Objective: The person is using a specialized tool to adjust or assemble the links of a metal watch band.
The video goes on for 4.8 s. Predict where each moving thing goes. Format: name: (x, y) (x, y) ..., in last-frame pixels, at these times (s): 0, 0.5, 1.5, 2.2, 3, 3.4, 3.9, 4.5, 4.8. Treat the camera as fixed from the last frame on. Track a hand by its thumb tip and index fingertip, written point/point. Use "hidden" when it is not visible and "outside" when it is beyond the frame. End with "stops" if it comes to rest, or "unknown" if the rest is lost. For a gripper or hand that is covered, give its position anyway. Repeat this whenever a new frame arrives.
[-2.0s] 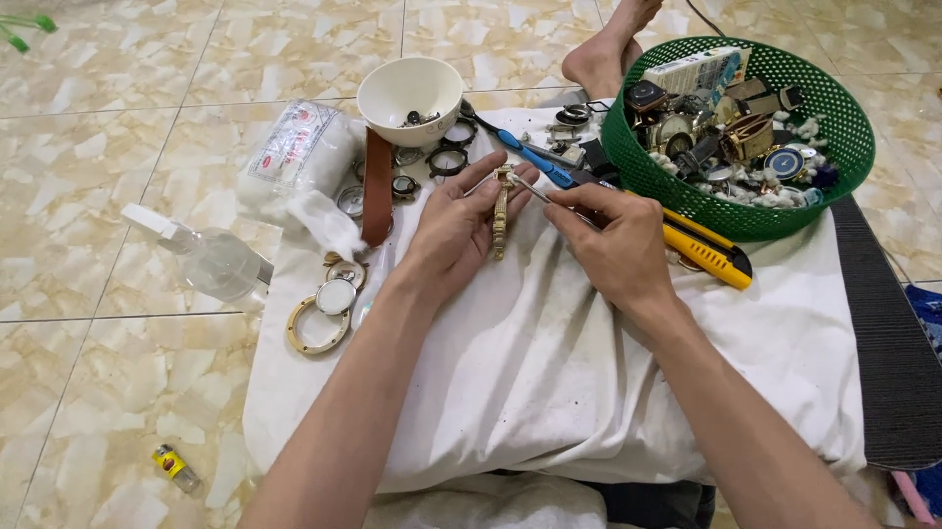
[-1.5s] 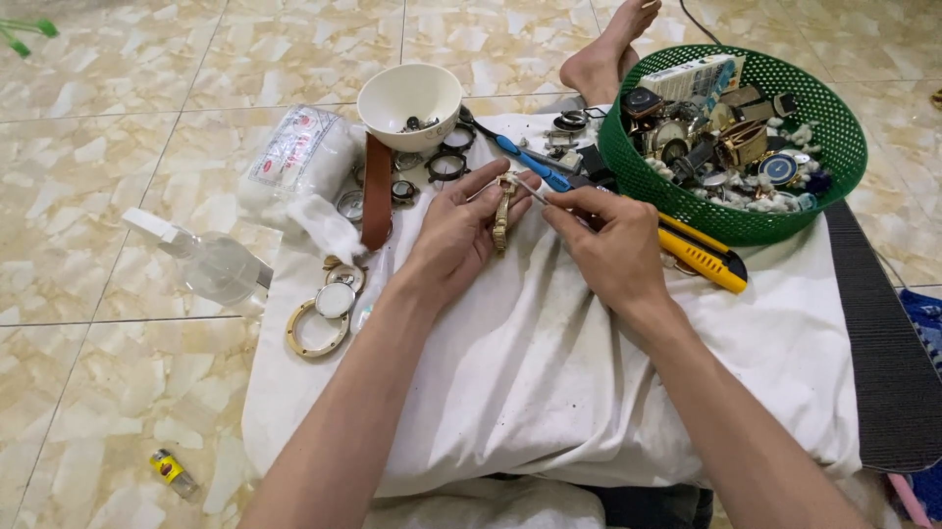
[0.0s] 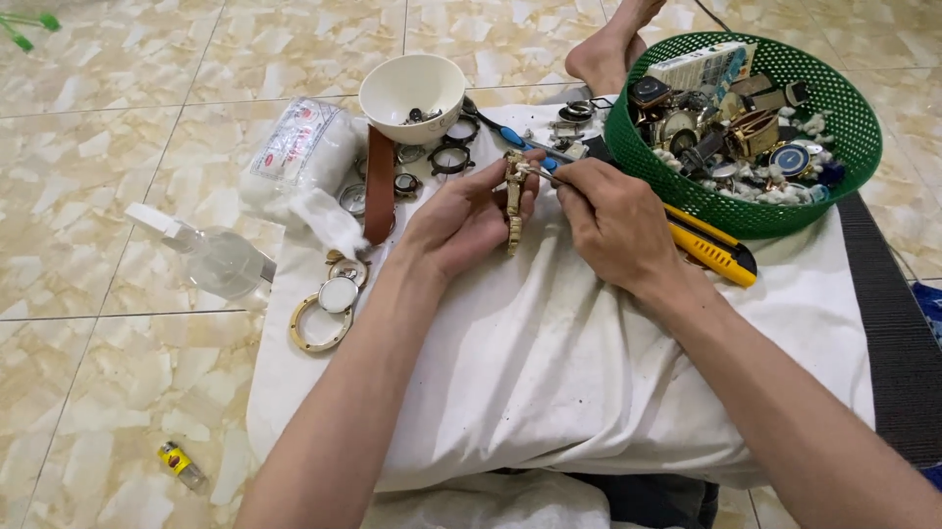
left hand: (502, 155)/(529, 151) (502, 165)/(534, 179) (504, 168)/(530, 179) (508, 168)/(540, 175) (507, 168)/(540, 172) (505, 172)/(537, 175) (492, 156)/(525, 153) (502, 152)/(530, 167) (496, 146)/(524, 166)
right hand: (566, 176)/(550, 171) (564, 179)/(554, 173) (559, 177)/(552, 198) (557, 184)/(553, 207) (553, 182)/(555, 207) (549, 187)/(554, 210) (563, 172)/(554, 190) (566, 166)/(559, 180) (565, 169)/(560, 185)

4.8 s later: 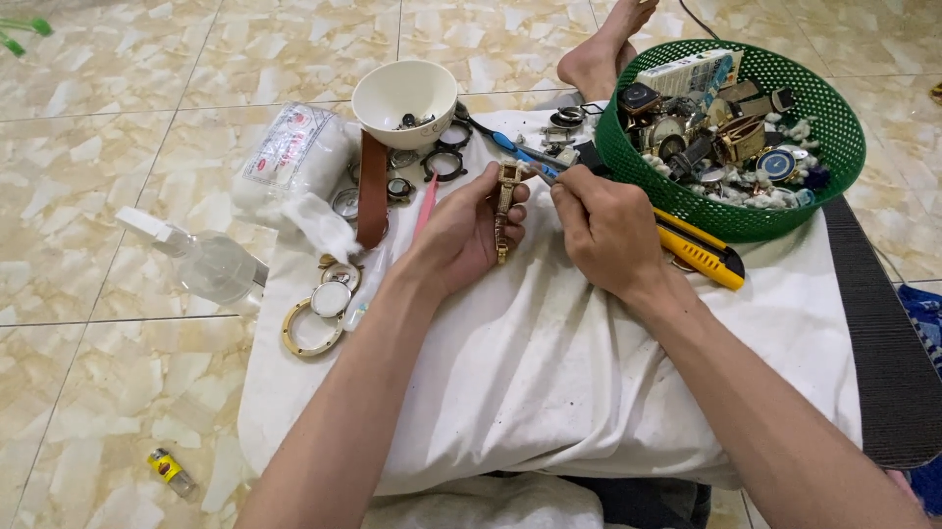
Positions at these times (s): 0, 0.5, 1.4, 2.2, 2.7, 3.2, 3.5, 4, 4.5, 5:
left hand: (493, 155)/(520, 175) (493, 158)/(518, 177) (490, 169)/(505, 182) (491, 162)/(529, 165) (500, 168)/(524, 180) (488, 158)/(513, 170) (491, 157)/(505, 177) (491, 155)/(503, 188) (491, 159)/(499, 190) (502, 160)/(520, 178)
right hand: (561, 178)/(556, 194) (561, 178)/(556, 192) (551, 188)/(552, 196) stops

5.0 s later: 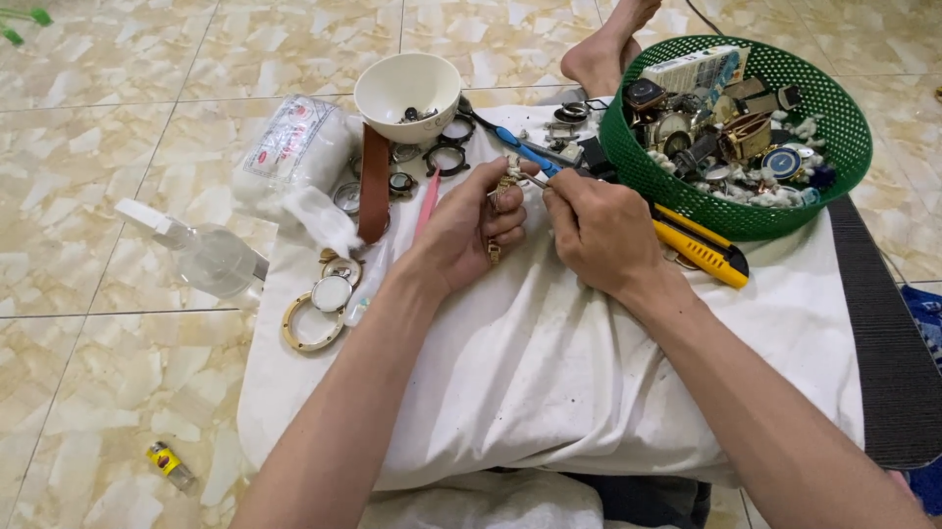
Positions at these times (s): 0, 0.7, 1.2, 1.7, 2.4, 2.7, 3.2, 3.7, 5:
left hand: (504, 154)/(522, 173) (511, 160)/(509, 178) (510, 161)/(505, 180) (513, 162)/(511, 180) (497, 159)/(508, 175) (495, 159)/(504, 174) (496, 163)/(498, 178) (497, 160)/(499, 180) (485, 159)/(511, 158)

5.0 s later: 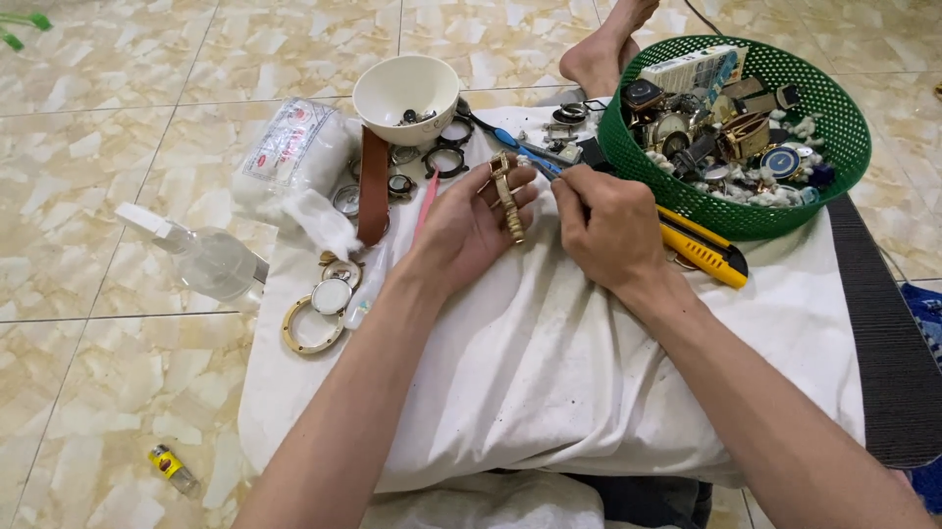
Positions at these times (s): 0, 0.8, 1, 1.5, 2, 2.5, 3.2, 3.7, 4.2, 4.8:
left hand: (484, 161)/(510, 160) (505, 164)/(507, 164) (507, 164)/(505, 163) (510, 167)/(504, 161) (509, 166)/(504, 165) (508, 165)/(501, 164) (509, 164)/(497, 163) (509, 165)/(498, 165) (510, 166)/(499, 165) (498, 165)/(513, 155)
right hand: (562, 175)/(556, 183) (546, 184)/(548, 183) stops

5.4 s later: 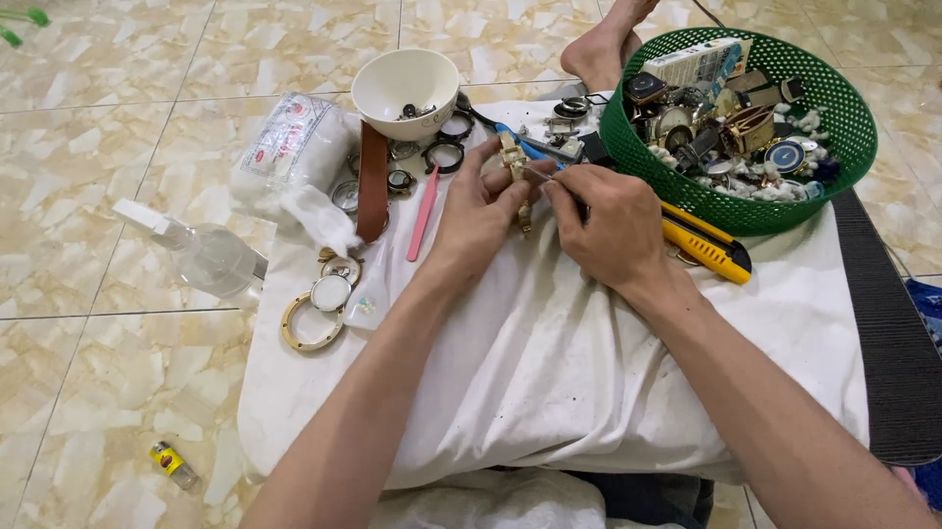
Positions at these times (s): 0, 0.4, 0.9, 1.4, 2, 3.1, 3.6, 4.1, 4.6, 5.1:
left hand: (527, 186)/(497, 133) (529, 187)/(526, 160) (519, 182)/(536, 174) (518, 181)/(535, 173) (521, 182)/(536, 168) (516, 181)/(531, 170) (519, 184)/(534, 173) (519, 183)/(534, 173) (521, 191)/(531, 168) (515, 185)/(521, 159)

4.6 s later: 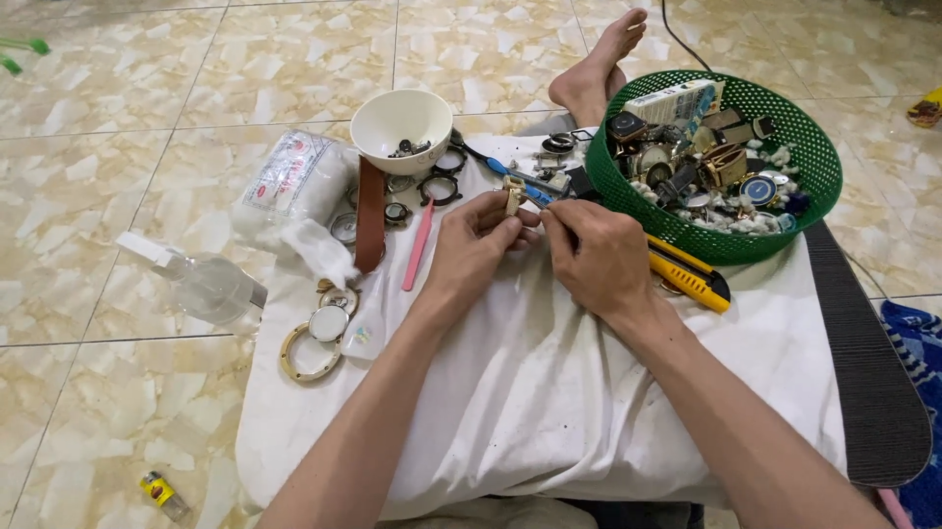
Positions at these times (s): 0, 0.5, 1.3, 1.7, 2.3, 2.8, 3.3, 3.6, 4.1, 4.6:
metal tweezers: (539, 207) (538, 205) (540, 206) (547, 197) (548, 190) (548, 188) (547, 188) (548, 193) (537, 204) (547, 195)
left hand: (514, 220)/(523, 199) (508, 215)/(513, 190) stops

